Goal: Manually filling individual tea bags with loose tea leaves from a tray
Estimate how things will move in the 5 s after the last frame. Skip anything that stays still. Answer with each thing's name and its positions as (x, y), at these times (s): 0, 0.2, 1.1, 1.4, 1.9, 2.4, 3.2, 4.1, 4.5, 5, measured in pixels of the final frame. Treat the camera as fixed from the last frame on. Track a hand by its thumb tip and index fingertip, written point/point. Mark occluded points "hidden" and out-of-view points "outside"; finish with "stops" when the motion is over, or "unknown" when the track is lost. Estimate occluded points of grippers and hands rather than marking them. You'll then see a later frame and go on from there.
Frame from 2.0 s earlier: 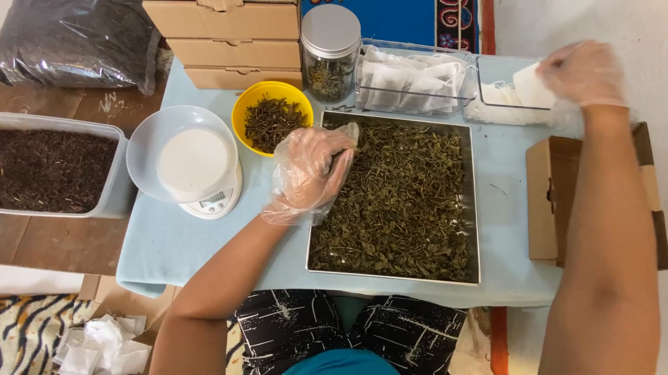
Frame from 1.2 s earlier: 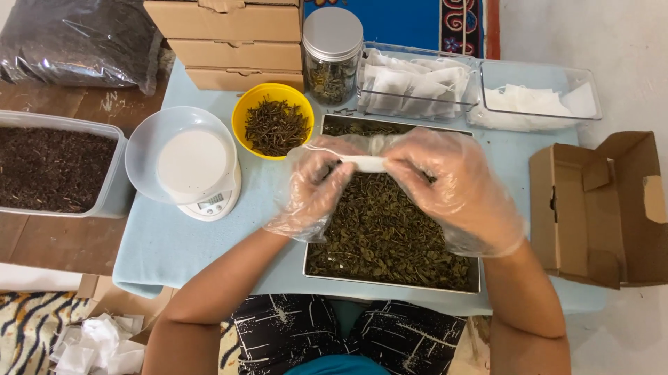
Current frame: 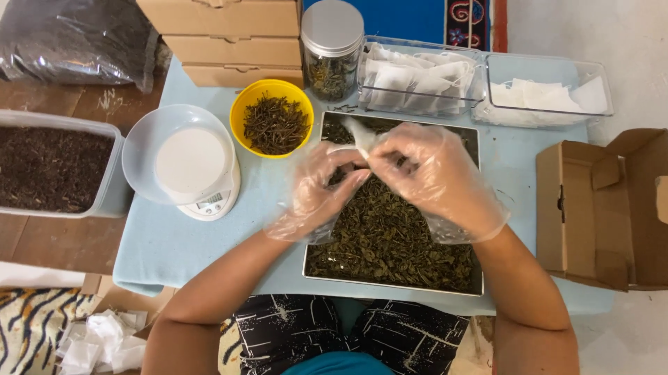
white drawstring tea bag: (361, 138) (369, 140) (358, 140) (351, 147) (365, 169) (363, 171) (367, 160) (354, 148) (359, 148) (363, 150)
left hand: (369, 170)/(368, 163) (370, 175)/(369, 165) (363, 171)/(359, 169) (366, 176)/(363, 180) (389, 190)/(370, 136) (379, 174)/(369, 152) (364, 165)/(371, 143) (357, 154)/(356, 137) (358, 150)/(358, 139) (364, 150)/(362, 142)
right hand: (375, 165)/(375, 166) (378, 165)/(375, 165) (374, 160)/(372, 154) (370, 162)/(370, 151) (384, 162)/(381, 157) (381, 170)/(374, 170) (411, 142)/(401, 137) (405, 164)/(393, 161) (390, 162)/(386, 160) (405, 158)/(406, 143)

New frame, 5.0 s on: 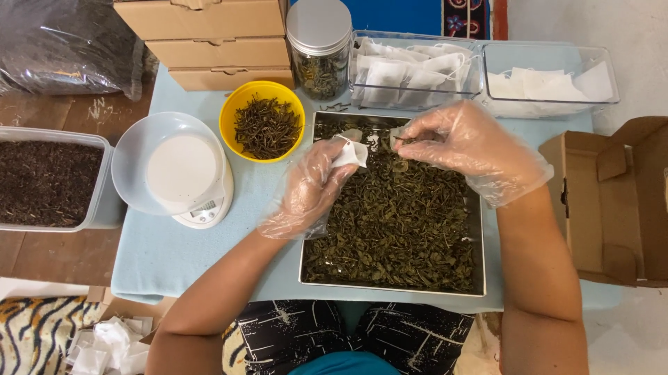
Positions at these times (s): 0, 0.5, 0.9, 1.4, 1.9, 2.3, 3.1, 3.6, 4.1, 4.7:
white drawstring tea bag: (351, 154) (347, 153) (350, 154) (359, 166) (347, 157) (347, 155) (353, 160) (354, 161) (348, 162) (341, 162)
left hand: (352, 154)/(349, 146) (346, 157)/(343, 143) (348, 156)/(349, 142) (356, 163)/(356, 154) (352, 163)/(355, 146) (351, 159)/(351, 144) (357, 165)/(358, 146) (356, 169)/(354, 146) (355, 161)/(357, 148) (348, 164)/(349, 152)
right hand: (396, 160)/(397, 144) (406, 160)/(400, 150) (404, 160)/(402, 148) (379, 164)/(381, 160) (393, 157)/(388, 161) (396, 148)/(393, 149) (388, 147)/(395, 141) (397, 156)/(361, 134) (376, 153)/(375, 153) (358, 161)/(355, 153)

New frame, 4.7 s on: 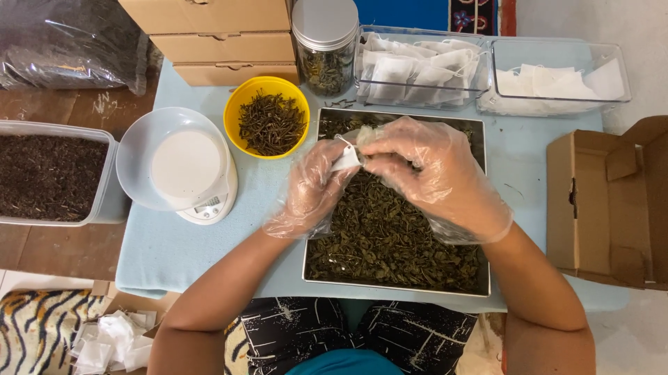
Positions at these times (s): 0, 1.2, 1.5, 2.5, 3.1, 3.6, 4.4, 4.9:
white drawstring tea bag: (348, 159) (348, 158) (364, 173) (354, 195) (353, 182) (354, 147) (355, 156) (352, 171)
left hand: (354, 161)/(355, 149) (359, 160)/(354, 151) (352, 166)/(354, 161) (349, 169)/(359, 173) (341, 167)/(348, 169) (354, 168)/(356, 152) (354, 170)/(357, 167) (352, 171)/(367, 168)
right hand: (365, 159)/(361, 150) (359, 156)/(371, 177) (378, 141)/(377, 160) (365, 160)/(363, 151) (350, 192)/(333, 144) (371, 150)/(380, 113) (360, 161)/(368, 116) (364, 170)/(351, 124)

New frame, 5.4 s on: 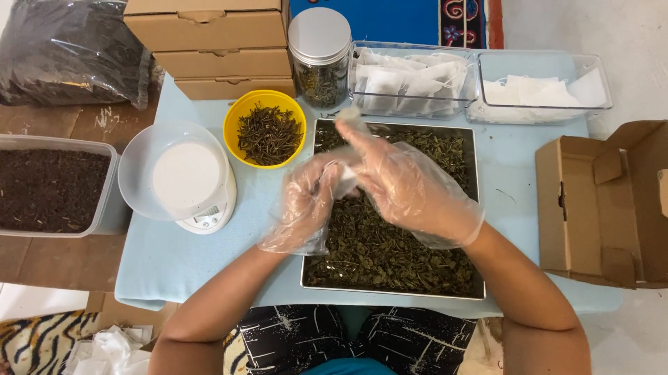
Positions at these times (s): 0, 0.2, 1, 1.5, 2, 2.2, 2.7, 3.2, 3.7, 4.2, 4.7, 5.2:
white drawstring tea bag: (345, 179) (347, 162) (340, 153) (340, 154) (346, 156) (347, 156) (356, 162) (360, 166) (357, 166) (349, 165) (355, 175) (356, 187)
left hand: (340, 169)/(353, 155) (369, 180)/(341, 126) (337, 162)/(342, 144) (338, 159)/(339, 145) (344, 164)/(345, 147) (347, 165)/(346, 148) (350, 169)/(354, 151) (349, 170)/(356, 155) (349, 170)/(352, 152) (346, 170)/(346, 153) (350, 179)/(352, 158) (347, 174)/(352, 174)
right hand: (357, 177)/(344, 121) (362, 171)/(361, 107) (420, 118)/(412, 114) (427, 148)/(419, 146) (428, 168)/(422, 167) (411, 166)/(403, 162) (403, 170)/(399, 167) (389, 166)/(388, 167) (390, 167)/(384, 162) (369, 159)/(372, 159) (370, 169)/(364, 160) (367, 198)/(358, 189)

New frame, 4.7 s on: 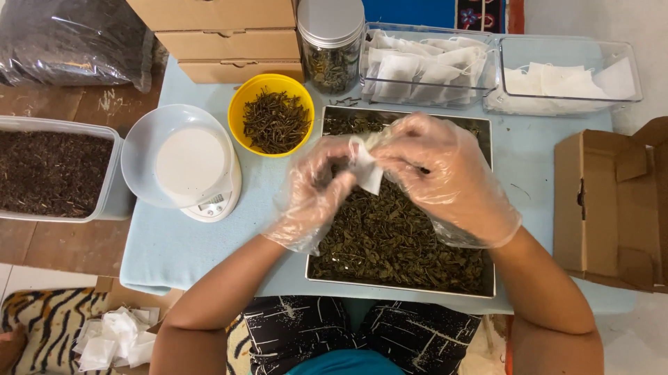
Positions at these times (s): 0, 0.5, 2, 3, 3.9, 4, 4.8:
white drawstring tea bag: (365, 168) (365, 180) (348, 139) (353, 146) (374, 164) (373, 162) (360, 157)
left hand: (360, 172)/(363, 150) (357, 167)/(362, 167) (347, 157)/(347, 133) (358, 155)/(367, 138) (373, 179)/(379, 162) (374, 178)/(379, 162) (364, 175)/(370, 164)
right hand: (381, 161)/(375, 151) (376, 191)/(368, 181) (424, 186)/(399, 175) (392, 171)/(390, 164) (393, 149)/(398, 151) (396, 142)/(394, 146) (378, 164)/(372, 156)

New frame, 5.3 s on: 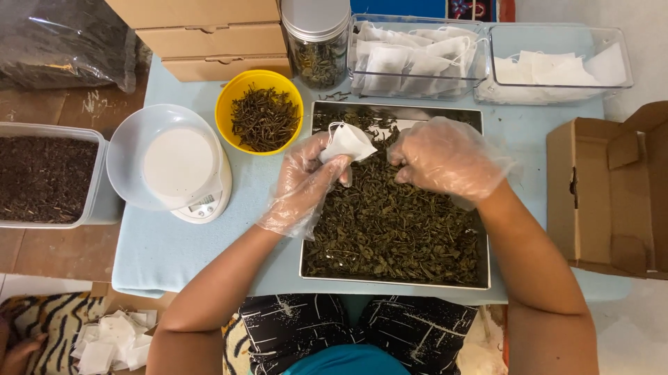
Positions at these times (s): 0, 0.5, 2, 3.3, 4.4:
white drawstring tea bag: (348, 145) (353, 147) (359, 158) (343, 144) (332, 131)
left hand: (348, 157)/(355, 140) (348, 161)/(359, 146) (360, 174)/(369, 166) (346, 160)/(349, 152) (331, 147)/(336, 132)
right hand: (403, 175)/(404, 171) (406, 144)/(404, 148) (394, 133)/(400, 121) (372, 144)/(367, 140) (360, 228)/(354, 232)

